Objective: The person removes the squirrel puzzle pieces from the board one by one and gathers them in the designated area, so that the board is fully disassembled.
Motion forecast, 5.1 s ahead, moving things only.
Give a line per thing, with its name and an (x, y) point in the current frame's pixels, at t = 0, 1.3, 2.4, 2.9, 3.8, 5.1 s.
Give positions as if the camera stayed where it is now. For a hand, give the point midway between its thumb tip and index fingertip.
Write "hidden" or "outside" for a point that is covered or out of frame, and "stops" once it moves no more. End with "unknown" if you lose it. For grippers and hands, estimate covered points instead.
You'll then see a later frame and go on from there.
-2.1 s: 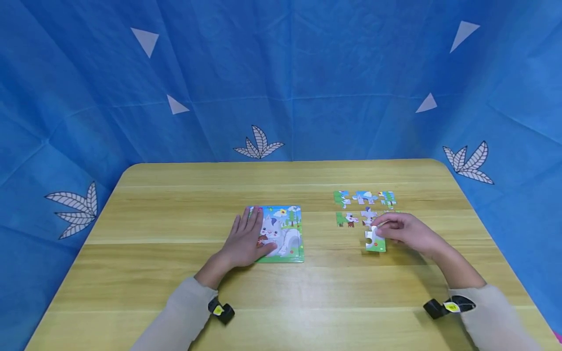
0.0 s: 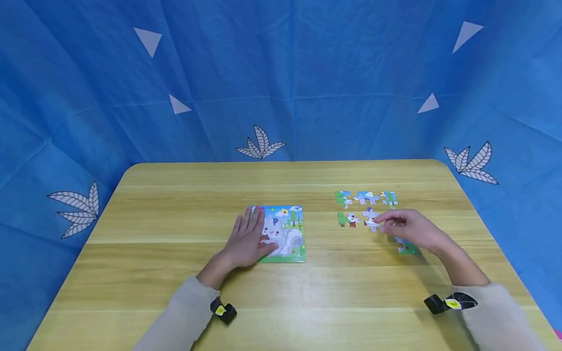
left hand: (272, 225) (272, 225) (271, 226) (270, 225) (265, 235) unknown
right hand: (379, 224) (306, 231) (284, 241) (284, 243) stops

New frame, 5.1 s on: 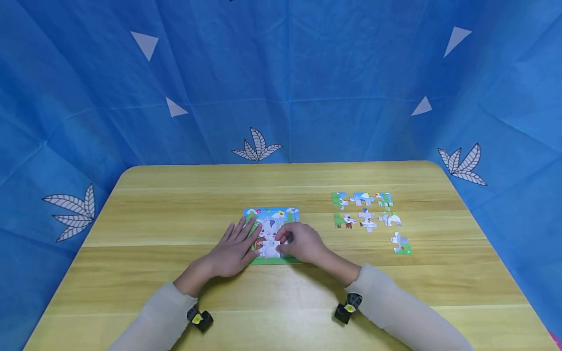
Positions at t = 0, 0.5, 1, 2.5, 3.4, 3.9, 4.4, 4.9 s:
white squirrel body puzzle piece: (271, 251) (271, 251) (272, 248) (321, 245) (366, 241) (376, 242) stops
right hand: (279, 245) (278, 244) (279, 242) (327, 235) (371, 232) (380, 234) stops

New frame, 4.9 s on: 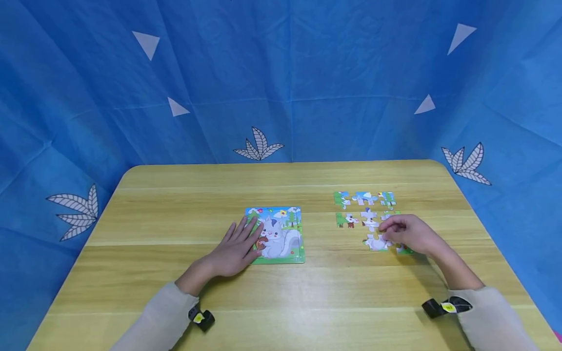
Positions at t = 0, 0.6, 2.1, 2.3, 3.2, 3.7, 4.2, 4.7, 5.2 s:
right hand: (380, 231) (352, 225) (273, 245) (271, 247) (267, 243) (262, 245) (263, 245) (263, 243) (265, 238)

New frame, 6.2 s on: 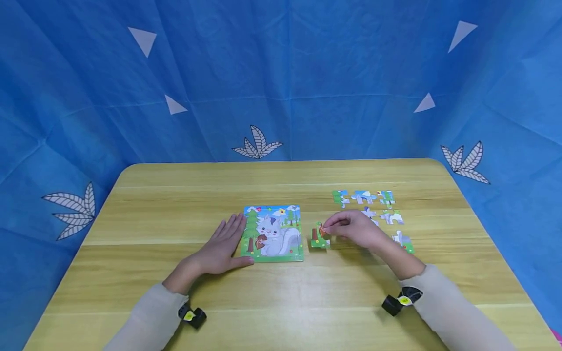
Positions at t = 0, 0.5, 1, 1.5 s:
tree trunk and acorn puzzle piece: (320, 238) (344, 240) stops
right hand: (325, 229) (349, 232) (353, 233) (354, 232)

